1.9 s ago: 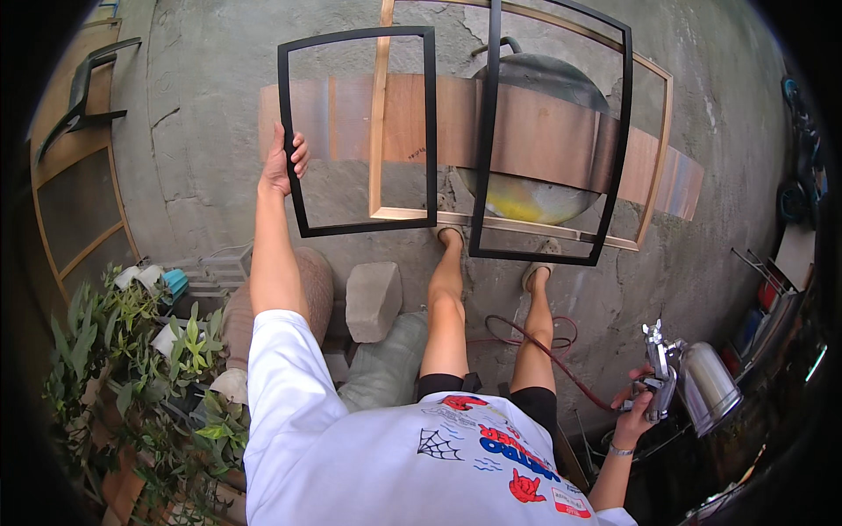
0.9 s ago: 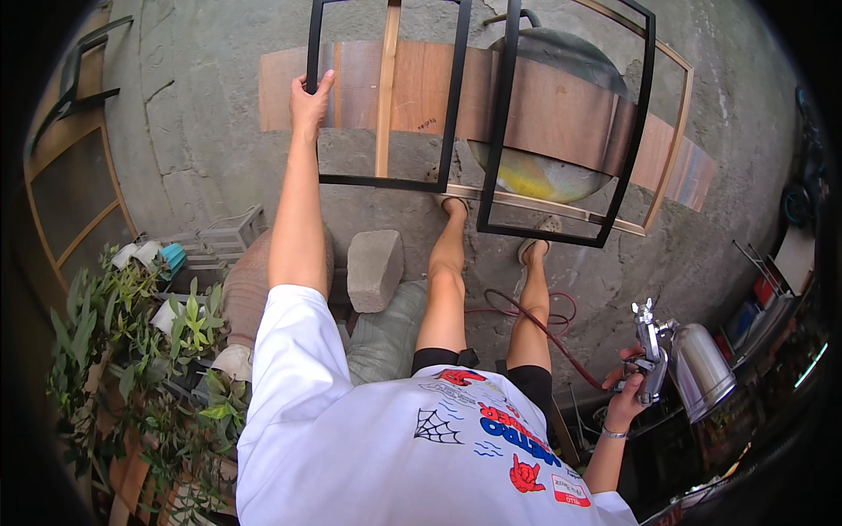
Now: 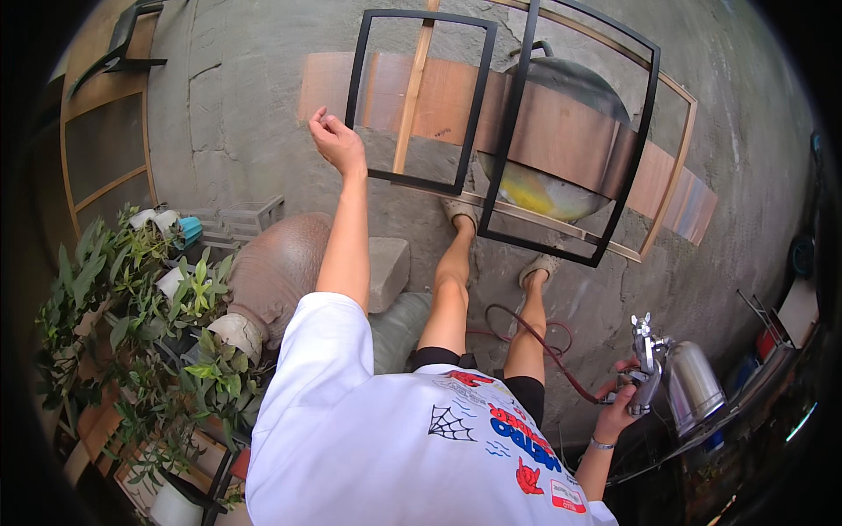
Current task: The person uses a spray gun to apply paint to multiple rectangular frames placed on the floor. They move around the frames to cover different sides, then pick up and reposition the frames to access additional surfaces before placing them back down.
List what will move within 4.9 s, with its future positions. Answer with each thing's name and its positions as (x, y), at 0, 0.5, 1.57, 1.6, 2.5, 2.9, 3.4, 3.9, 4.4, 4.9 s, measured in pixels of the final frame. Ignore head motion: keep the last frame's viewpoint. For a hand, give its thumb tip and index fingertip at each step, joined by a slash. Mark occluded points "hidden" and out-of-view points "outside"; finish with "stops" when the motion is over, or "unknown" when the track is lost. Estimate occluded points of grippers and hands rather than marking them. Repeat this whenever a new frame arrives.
metal paint spray gun with cup: (666, 372) (709, 424) (736, 491) (735, 492) hidden (821, 270) (706, 318) (703, 305) (786, 131) (773, 214)
red air hose: (546, 348) (562, 417) (556, 441) (557, 440) (631, 416) (636, 399) (589, 404) (592, 404) (655, 359) (617, 371)
left hand: (334, 115)/(329, 112) (608, 402)/(604, 385) (528, 391)/(522, 390) (526, 393)/(521, 392) (592, 396)/(587, 400) (607, 388)/(603, 394) (532, 424)/(534, 426) (536, 425)/(536, 428) (607, 384)/(603, 392) (561, 394)/(560, 399)
right hand: (630, 389)/(637, 358) (664, 442)/(674, 409) (719, 488)/(727, 465) (715, 490)/(724, 466) (805, 348)/(802, 331) (805, 268)/(799, 255) (687, 333)/(686, 327) (683, 327)/(684, 321) (769, 137)/(763, 143) (754, 231)/(749, 231)

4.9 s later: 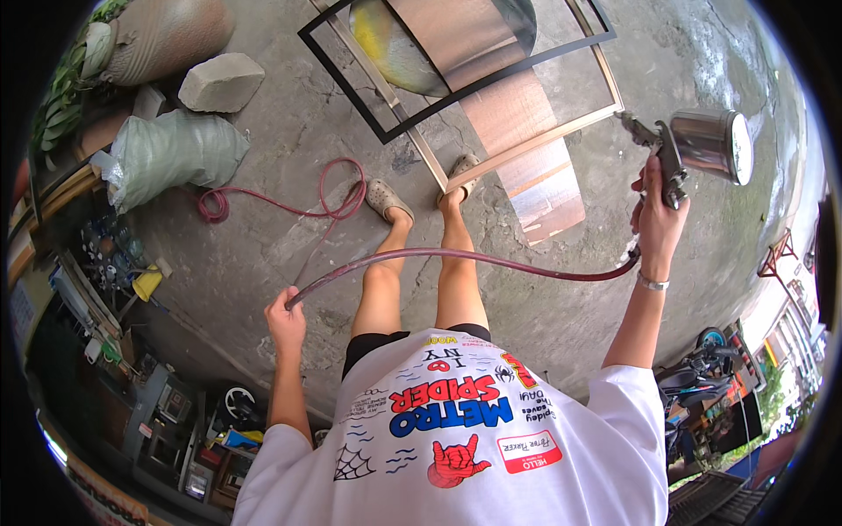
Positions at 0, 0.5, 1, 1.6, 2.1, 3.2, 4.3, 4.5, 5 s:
metal paint spray gun with cup: (684, 151) (450, 266) (751, 133) (718, 4) outside hidden (71, 322) (82, 322) (44, 322)
red air hose: (368, 260) (277, 312) (352, 220) (270, 113) (198, 118) (200, 142) (111, 364) (112, 359) (93, 332)
left hand: (296, 290)/(295, 300) (225, 305)/(229, 317) (282, 271)/(276, 282) (231, 221)/(229, 229) (173, 203)/(175, 212) (224, 239)/(228, 251) (105, 337)/(102, 331) (99, 329)/(99, 330) (57, 328)/(60, 320)
right hand: (649, 158)/(640, 170) (422, 305)/(437, 300) (722, 113)/(703, 128) outside/(672, 3) outside unknown

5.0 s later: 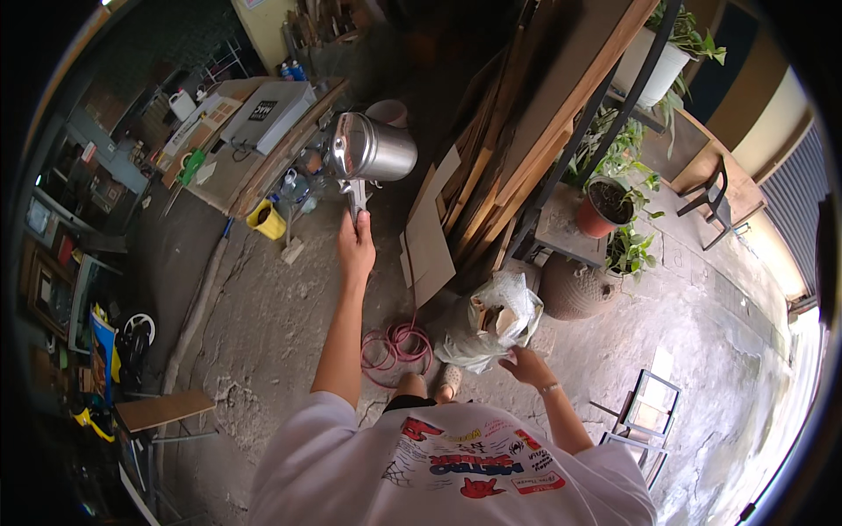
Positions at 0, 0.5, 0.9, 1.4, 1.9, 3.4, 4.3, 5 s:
metal paint spray gun with cup: (364, 160) outside outside outside outside hidden hidden hidden
red air hose: (397, 347) (405, 318) (428, 244) (427, 244) (427, 246) (414, 351) stops
left hand: (362, 212)/(364, 213) (453, 22)/(455, 35) outside/(523, 1) outside/(543, 3) (545, 15)/(541, 11) (447, 381)/(439, 378) (611, 365)/(609, 357) (646, 379)/(657, 372)
right hand: (499, 363)/(509, 352) (522, 432)/(523, 437) (476, 450)/(471, 457) (449, 454)/(444, 459) (444, 451)/(443, 457) (479, 515)/(474, 515) (604, 466)/(601, 470) (632, 425)/(639, 438)

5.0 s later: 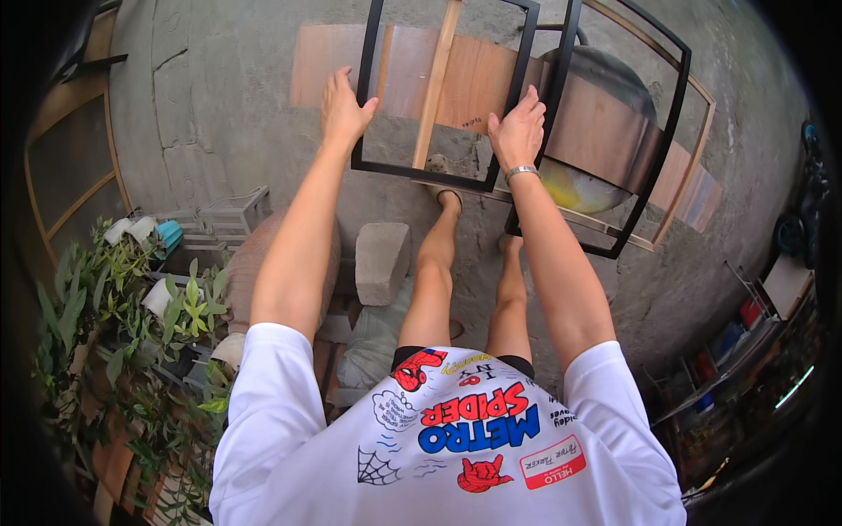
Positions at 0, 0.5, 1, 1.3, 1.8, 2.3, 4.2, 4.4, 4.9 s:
small black picture frame: (442, 85) (444, 86) (571, 189) (718, 390) (708, 465) (703, 454) (659, 448) (650, 448) (635, 443)
left hand: (374, 97)/(347, 67) (376, 103)/(370, 79) (434, 158)/(441, 132) (666, 277)/(660, 250) (742, 417)/(732, 396) (741, 420)/(724, 422) (674, 429)/(666, 425) (665, 432)/(658, 428) (646, 431)/(643, 423)
right hand: (497, 115)/(534, 89) (512, 91)/(519, 96) (678, 211)/(628, 186) (749, 390)/(733, 347) (713, 474)/(719, 446) (685, 468)/(690, 448) (635, 455)/(639, 445) (628, 454)/(632, 445) (617, 446)/(620, 439)

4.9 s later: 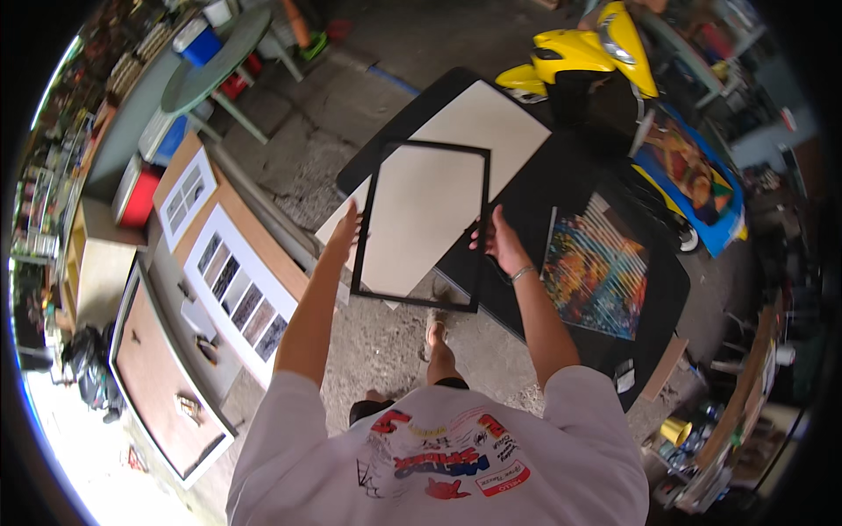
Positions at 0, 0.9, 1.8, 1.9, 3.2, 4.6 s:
small black picture frame: (422, 224) (431, 197) stops
left hand: (354, 197)/(372, 216) (361, 428)/(370, 423) (495, 486)/(496, 479) (481, 504)/(481, 496) outside outside
right hand: (503, 207)/(481, 227) (369, 302)/(373, 296) outside/(361, 524) outside outside outside

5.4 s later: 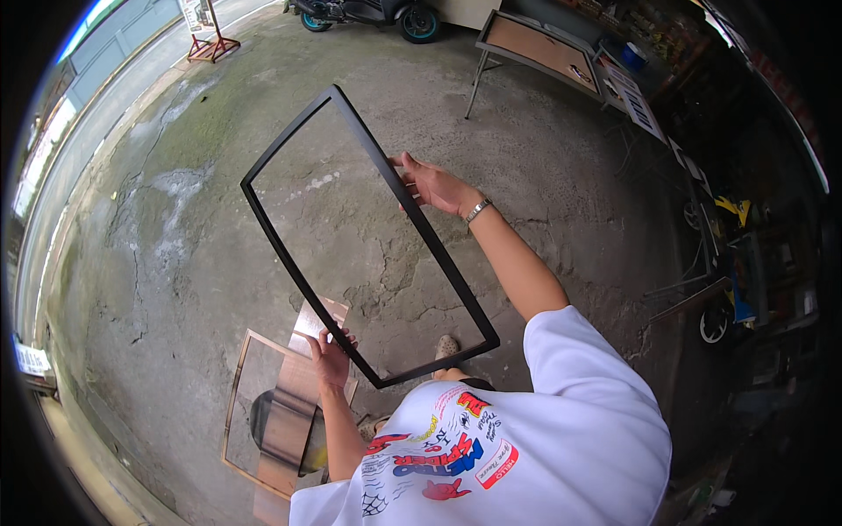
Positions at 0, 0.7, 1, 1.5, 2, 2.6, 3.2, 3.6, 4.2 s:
large black picture frame: (368, 239) (588, 154) (610, 140) (649, 152) (680, 161) (708, 187) (710, 218) (711, 223) (706, 226)
left hand: (306, 336)/(333, 328) (501, 146)/(523, 160) (536, 117)/(553, 133) (600, 114)/(609, 132) (647, 125)/(651, 141) (688, 156)/(687, 170) (700, 194)/(694, 203) (706, 199)/(699, 206) (704, 202)/(698, 209)
right hand: (404, 155)/(385, 170) (656, 153)/(636, 152) (669, 149)/(652, 150) (696, 178)/(683, 177) (716, 186)/(706, 186) (737, 212)/(728, 214) (732, 238)/(724, 236) (728, 241)/(719, 243) (724, 246)/(716, 250)

